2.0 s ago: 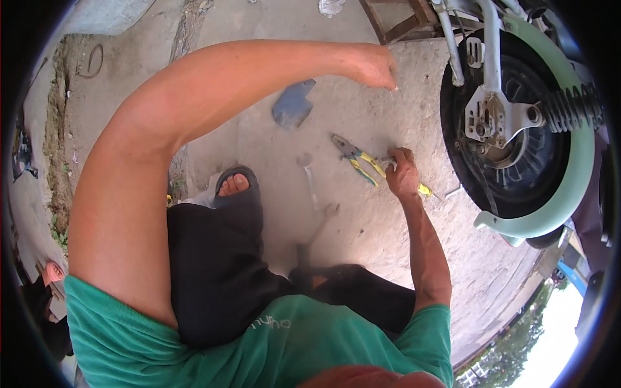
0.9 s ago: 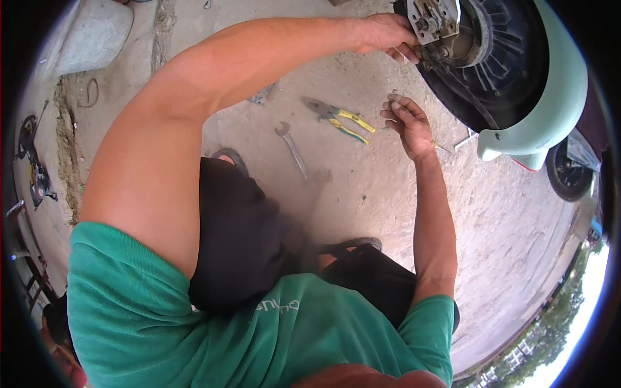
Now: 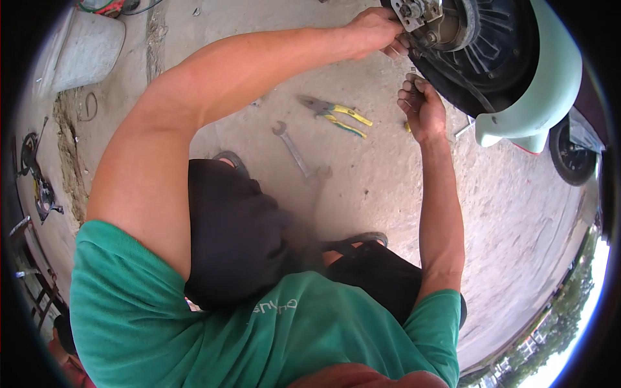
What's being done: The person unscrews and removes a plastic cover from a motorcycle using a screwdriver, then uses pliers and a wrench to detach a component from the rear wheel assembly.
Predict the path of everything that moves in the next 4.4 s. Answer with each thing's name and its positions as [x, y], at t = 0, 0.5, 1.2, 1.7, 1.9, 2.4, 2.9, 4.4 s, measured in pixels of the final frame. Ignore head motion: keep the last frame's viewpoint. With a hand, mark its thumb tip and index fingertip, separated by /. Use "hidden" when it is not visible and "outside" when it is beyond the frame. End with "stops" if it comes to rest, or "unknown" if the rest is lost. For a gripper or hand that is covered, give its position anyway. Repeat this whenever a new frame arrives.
thin metal brake rod: hidden [406, 56] [406, 47] [394, 47] [390, 46] [392, 45] [401, 47] [403, 46]
small metal barrel pin: [413, 79] [427, 63] [429, 64] [420, 63] [417, 68] [410, 76] [387, 79] [407, 53]
left hand: [407, 26]/[413, 33] [400, 29]/[405, 33] [406, 27]/[405, 35] [399, 30]/[394, 36] [396, 31]/[392, 38] [396, 30]/[394, 36] [408, 33]/[404, 40] [409, 47]/[404, 48]
right hand: [418, 83]/[407, 77] [425, 64]/[407, 55] [432, 65]/[412, 57] [421, 64]/[404, 59] [414, 71]/[402, 69] [412, 74]/[408, 73] [385, 83]/[382, 77] [409, 53]/[404, 54]

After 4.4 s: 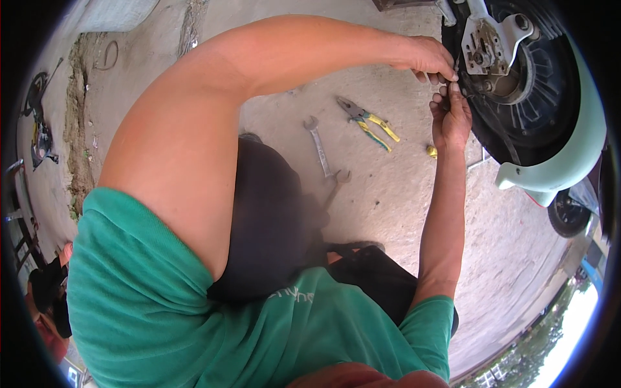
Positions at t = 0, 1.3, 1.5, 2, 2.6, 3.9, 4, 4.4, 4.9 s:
small metal adjuster nut: hidden hidden hidden hidden hidden [387, 124] [385, 123] [420, 95] [439, 86]
left hand: [457, 81]/[450, 80] [450, 65]/[451, 68] [449, 61]/[445, 66] [447, 57]/[447, 60] [446, 59]/[452, 65] [447, 65]/[451, 69] [447, 64]/[451, 69] [445, 59]/[449, 61] [445, 57]/[449, 60]
right hand: [454, 85]/[449, 85] [445, 86]/[439, 85] [450, 88]/[447, 85] [445, 88]/[446, 86] [445, 93]/[445, 92] [385, 128]/[387, 125] [382, 127]/[387, 125] [423, 96]/[422, 94] [442, 94]/[439, 87]

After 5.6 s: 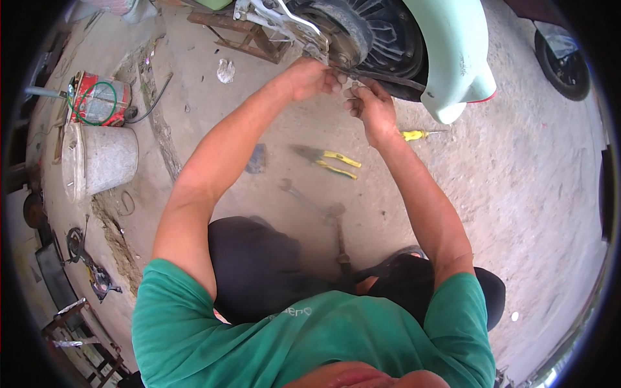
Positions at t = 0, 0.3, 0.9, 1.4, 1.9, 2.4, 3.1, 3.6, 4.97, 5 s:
thin metal brake rod: [341, 74] [341, 74] [339, 75] [340, 77] [336, 73] [332, 71] [332, 73] [341, 74] [328, 71] [328, 72]
small metal adjuster nut: [353, 86] [351, 85] [354, 87] [346, 97] [343, 90] [344, 87] [342, 80] [344, 81] hidden hidden
left hand: [335, 64]/[345, 69] [333, 64]/[342, 70] [323, 57]/[334, 61] [323, 60]/[332, 60] [321, 60]/[329, 59] [321, 57]/[331, 60] [322, 59]/[327, 58] [318, 56]/[325, 55] [310, 56]/[316, 56] [311, 57]/[316, 56]
right hand: [357, 88]/[352, 83] [354, 84]/[348, 82] [356, 86]/[352, 86] [346, 95]/[345, 84] [344, 93]/[339, 88] [344, 90]/[340, 86] [346, 80]/[344, 78] stops

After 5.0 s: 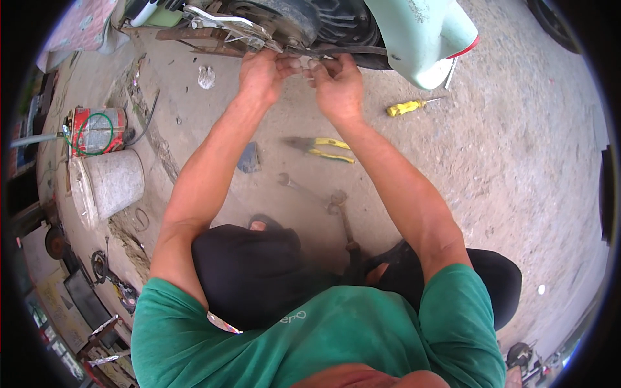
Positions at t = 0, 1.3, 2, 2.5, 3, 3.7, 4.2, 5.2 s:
thin metal brake rod: [299, 57] [297, 58] [302, 59] [304, 59] [300, 57] [312, 54] [338, 40] [303, 59]
left hand: [277, 46]/[282, 44] [274, 45]/[281, 42] [290, 51]/[299, 52] [296, 50]/[306, 54] [296, 51]/[303, 56] [284, 46]/[298, 48] [304, 35]/[317, 36] [279, 39]/[293, 38]
right hand: [315, 65]/[320, 56] [315, 66]/[326, 54] [318, 66]/[327, 53] [318, 66]/[327, 54] [315, 67]/[325, 56] [316, 65]/[326, 55] [329, 58]/[343, 48] [320, 68]/[329, 55]

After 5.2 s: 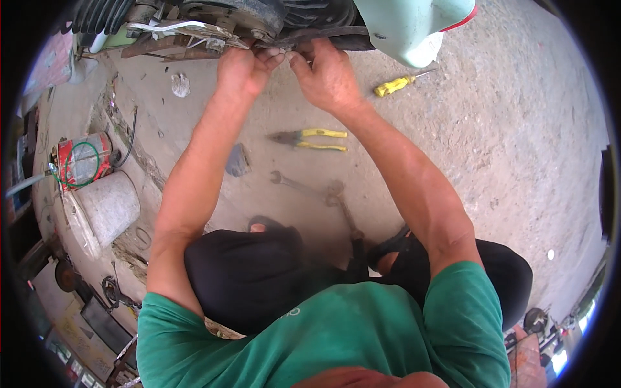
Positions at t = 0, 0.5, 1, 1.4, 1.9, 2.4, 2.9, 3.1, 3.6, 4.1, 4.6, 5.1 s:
yellow-handled pliers: [307, 139] [307, 139] [307, 139] [307, 139] [307, 139] [307, 139] [307, 139] [290, 137] [327, 130] [323, 133] stops
small metal adjuster nut: hidden hidden hidden [286, 55] [287, 54] [296, 52] [289, 131] [295, 135] [309, 144] [309, 147] [279, 106] [313, 46]
left hand: [247, 33]/[261, 29] [241, 34]/[256, 29] [247, 32]/[261, 30] [248, 33]/[261, 31] [248, 33]/[260, 32] [267, 39]/[281, 39] [218, 101]/[221, 104] [203, 123]/[206, 127] [198, 147]/[200, 151] [204, 144]/[205, 147] [206, 134]/[208, 137] [273, 105]/[267, 105]
right hand: [294, 57]/[303, 41] [296, 58]/[305, 39] [291, 57]/[298, 46] [289, 54]/[286, 52] [289, 54]/[282, 55] [293, 54]/[290, 58] [285, 135]/[287, 126] [290, 141]/[290, 132] [318, 123]/[323, 106] [307, 156]/[308, 144] [274, 109]/[273, 107] [316, 49]/[310, 43]

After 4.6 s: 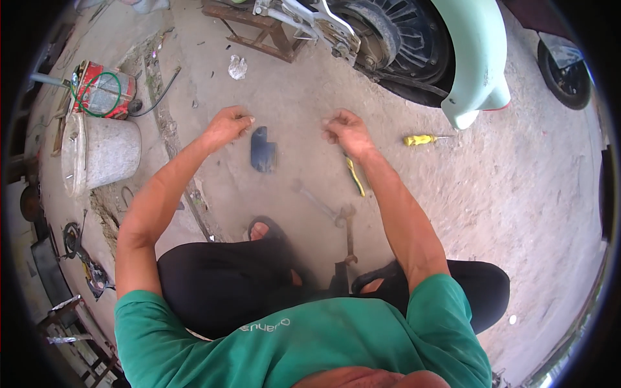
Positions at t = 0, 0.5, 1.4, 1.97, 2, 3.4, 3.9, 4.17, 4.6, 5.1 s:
small metal adjuster nut: [326, 123] [376, 86] [380, 83] [383, 83] [383, 83] [386, 95] stops
left hand: [251, 120]/[250, 123] [329, 119]/[321, 117] [327, 110]/[319, 109] [354, 97]/[351, 96] [358, 94]/[356, 93] [365, 86]/[377, 87] [360, 82]/[371, 80] stops
right hand: [324, 124]/[323, 122] [382, 90]/[377, 83] [382, 84]/[380, 84] [383, 81]/[379, 90] [383, 81]/[379, 90] [394, 92]/[383, 93] [380, 94]/[382, 91] [384, 97]/[388, 96] [380, 96]/[383, 96] [386, 90]/[380, 93]

